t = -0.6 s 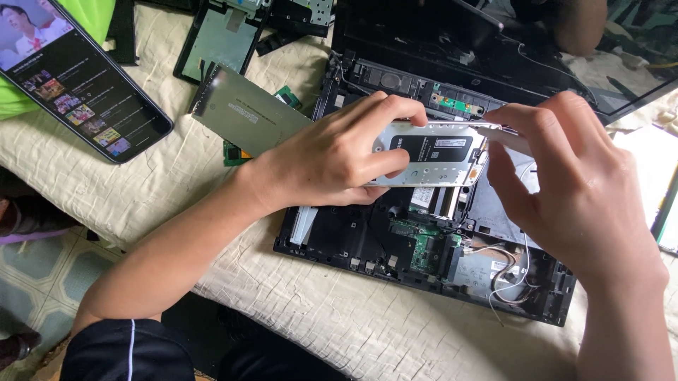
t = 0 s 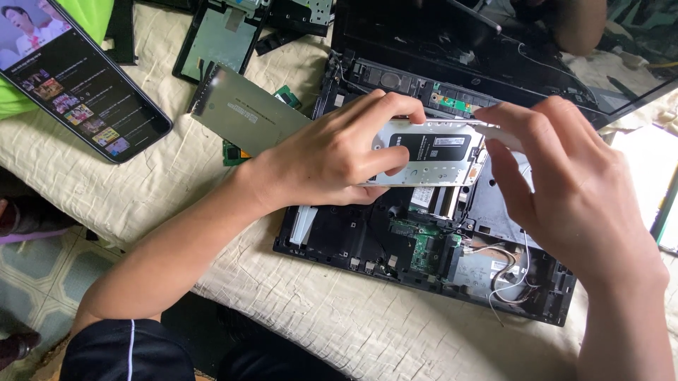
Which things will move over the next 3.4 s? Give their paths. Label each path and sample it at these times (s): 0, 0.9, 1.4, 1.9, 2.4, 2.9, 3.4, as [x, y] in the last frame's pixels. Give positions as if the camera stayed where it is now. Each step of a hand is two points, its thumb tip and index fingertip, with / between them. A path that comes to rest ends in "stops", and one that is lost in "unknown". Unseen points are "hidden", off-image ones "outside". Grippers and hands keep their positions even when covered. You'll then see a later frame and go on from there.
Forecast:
silver smartphone frame: [411, 155] [411, 153] [421, 152] [422, 150] [432, 193] [423, 192] [423, 192]
white glue tube with thin nozzle: [506, 139] [521, 142] [656, 132] [634, 121] [596, 164] [500, 161] [500, 159]
left hand: [392, 183]/[389, 158] [388, 178]/[392, 152] [390, 181]/[391, 157] [391, 173]/[392, 154] [396, 222]/[398, 186] [392, 222]/[402, 188] [390, 222]/[399, 189]
right hand: [495, 141]/[494, 113] [506, 138]/[502, 116] [629, 114]/[616, 105] [608, 109]/[605, 93] [560, 145]/[558, 130] [466, 153]/[467, 144] [466, 153]/[467, 146]

